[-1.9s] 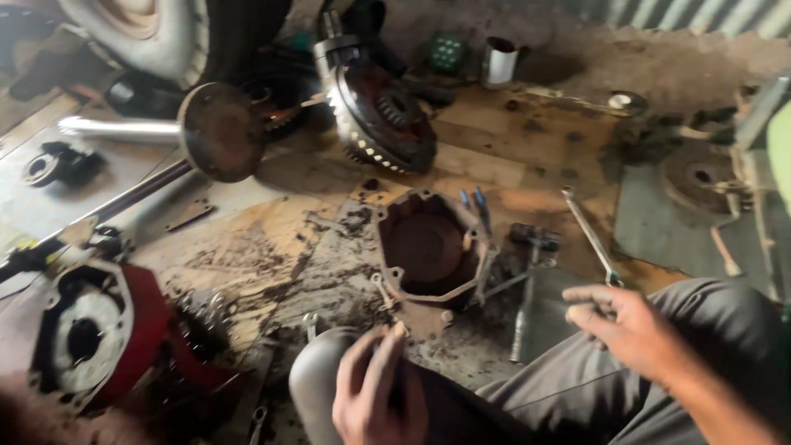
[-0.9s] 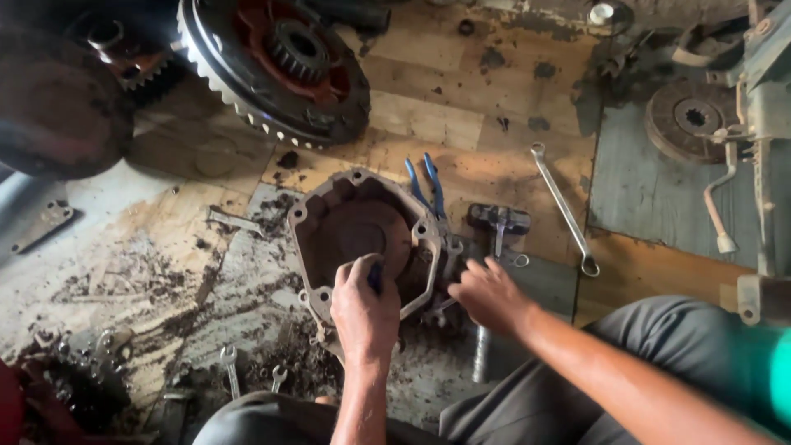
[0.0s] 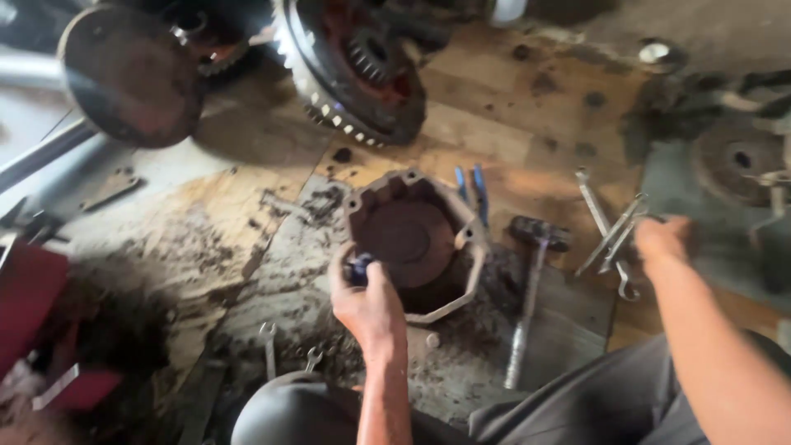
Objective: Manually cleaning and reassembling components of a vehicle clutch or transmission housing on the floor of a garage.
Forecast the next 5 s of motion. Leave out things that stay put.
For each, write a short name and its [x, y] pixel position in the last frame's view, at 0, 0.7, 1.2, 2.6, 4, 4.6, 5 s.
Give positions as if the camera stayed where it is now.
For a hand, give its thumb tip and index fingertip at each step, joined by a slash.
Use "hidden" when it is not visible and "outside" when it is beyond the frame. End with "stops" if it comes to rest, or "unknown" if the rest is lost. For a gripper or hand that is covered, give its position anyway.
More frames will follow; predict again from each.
red cast metal housing: [412, 247] [412, 247] [412, 247] [389, 249] [461, 229] [486, 225] [470, 226]
dark blue rag: [358, 268] [326, 277] [299, 306] hidden [486, 188] [473, 216] [444, 208]
pair of small silver wrenches: [615, 237] [598, 199] stops
blue-handled pliers: [472, 194] [461, 189] [490, 198] [519, 211] stops
metal-handled hammer: [533, 284] [527, 274] [536, 281] [565, 254] stops
flat dark metal scraper: hidden hidden [493, 278] [493, 278] [493, 278] [493, 278] [468, 265]
left hand: [375, 263]/[361, 246] [336, 261]/[307, 252] [307, 296]/[263, 294] [356, 277]/[347, 294] [519, 194]/[485, 174] [497, 233]/[497, 167] [471, 231]/[467, 176]
right hand: [636, 219]/[655, 219] [498, 233]/[491, 217] [526, 218]/[535, 182] [437, 320]/[434, 314] [408, 307]/[409, 276] [417, 302]/[407, 271] [462, 281]/[461, 275]

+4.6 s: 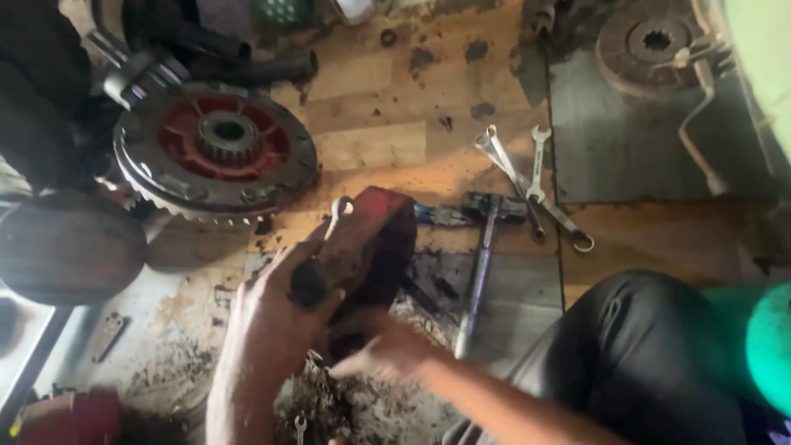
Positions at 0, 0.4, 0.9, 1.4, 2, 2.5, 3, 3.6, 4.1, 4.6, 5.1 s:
red cast metal housing: [361, 266] [359, 268] [344, 271] [361, 251] [351, 253] [361, 252] [354, 261] [362, 255] [370, 251] [371, 256] [368, 237]
dark blue rag: [308, 286] [288, 283] [273, 253] [321, 260] [316, 262] [326, 258] [323, 268] [327, 261] [324, 267] [316, 279] [303, 262]
flat dark metal scraper: [420, 297] [414, 279] [412, 297] [414, 277] [417, 255] [416, 266] hidden hidden hidden [402, 296] [391, 273]
left hand: [343, 290]/[321, 219] [330, 291]/[308, 235] [308, 276]/[288, 217] [341, 278]/[330, 212] [339, 280]/[329, 214] [344, 280]/[335, 213] [342, 280]/[334, 208] [343, 278]/[337, 209] [349, 278]/[334, 207] [349, 277]/[338, 214] [338, 280]/[317, 234]
right hand: [338, 362]/[326, 329] [421, 293]/[419, 286] [422, 323]/[427, 294] [388, 301]/[379, 307] [435, 287]/[425, 281] [410, 303]/[408, 297] [400, 322]/[400, 310] [409, 277]/[414, 282] [410, 245]/[407, 223] [394, 295]/[393, 289] [385, 274]/[384, 279]

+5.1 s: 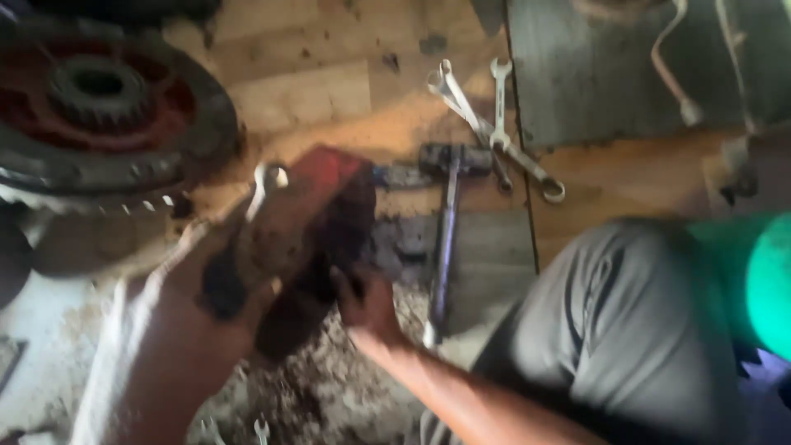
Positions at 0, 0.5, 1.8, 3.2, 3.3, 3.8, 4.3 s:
red cast metal housing: [307, 241] [302, 240] [295, 264] [285, 255] [292, 254] [310, 242] [302, 239]
dark blue rag: [222, 286] [216, 288] [258, 277] [268, 271] [264, 266] [281, 256] [281, 258]
flat dark metal scraper: [342, 278] [347, 237] [371, 238] [354, 257] [355, 270] [356, 288] [357, 276]
left hand: [272, 301]/[239, 246] [271, 274]/[246, 216] [270, 281]/[249, 197] [276, 276]/[254, 210] [280, 277]/[256, 211] [278, 270]/[264, 215] [275, 269]/[263, 204]
right hand: [337, 278]/[337, 283] [337, 245]/[332, 245] [374, 248]/[375, 240] [357, 297]/[350, 271] [336, 301]/[335, 273] [348, 307]/[336, 305] [358, 327]/[358, 319]

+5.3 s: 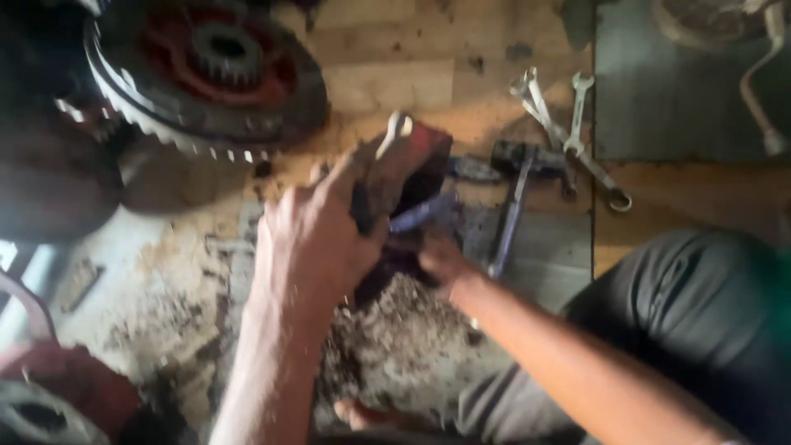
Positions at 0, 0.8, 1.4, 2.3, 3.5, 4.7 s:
red cast metal housing: [395, 192] [398, 186] [399, 182] [407, 202] [414, 182] [402, 193]
dark blue rag: [361, 208] [352, 209] [339, 204] [351, 222] [357, 210] [336, 223]
flat dark metal scraper: [418, 215] [423, 183] [420, 216] [449, 192] [467, 158] [455, 161]
left hand: [380, 221]/[363, 152] [379, 224]/[355, 143] [380, 224]/[344, 153] [399, 210]/[363, 166] [403, 200]/[370, 150] [383, 211]/[344, 177]
right hand: [384, 264]/[373, 251] [382, 221]/[372, 215] [384, 229]/[368, 220] [416, 192]/[406, 190] [420, 171]/[411, 172] [424, 176]/[416, 167]

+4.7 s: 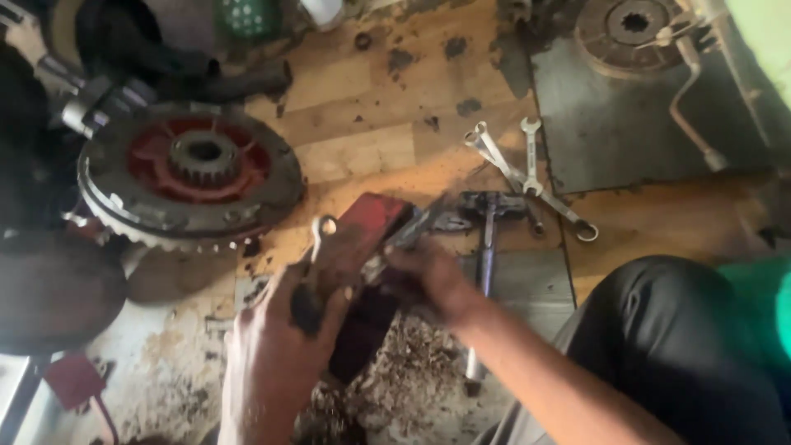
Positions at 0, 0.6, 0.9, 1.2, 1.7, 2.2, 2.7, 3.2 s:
red cast metal housing: [362, 272] [354, 283] [354, 286] [348, 280] [344, 276] stops
dark blue rag: [305, 310] [301, 303] [297, 345] [294, 344] [301, 341] [311, 334] [309, 330] [307, 340]
flat dark metal scraper: [417, 226] [420, 214] [415, 318] [387, 370] [398, 365] [385, 358] [385, 357] [387, 378]
left hand: [345, 293]/[310, 266] [343, 300]/[302, 270] [336, 325]/[306, 317] [335, 326]/[309, 317] [338, 317]/[312, 307] [343, 322]/[303, 294] [342, 323]/[299, 280] [344, 323]/[310, 308]
right hand: [390, 245]/[383, 236] [434, 243]/[428, 233] [438, 339]/[412, 313] [419, 392]/[414, 389] [393, 380]/[389, 366] [387, 374]/[387, 365] [395, 374]/[400, 365] [386, 394]/[390, 398]

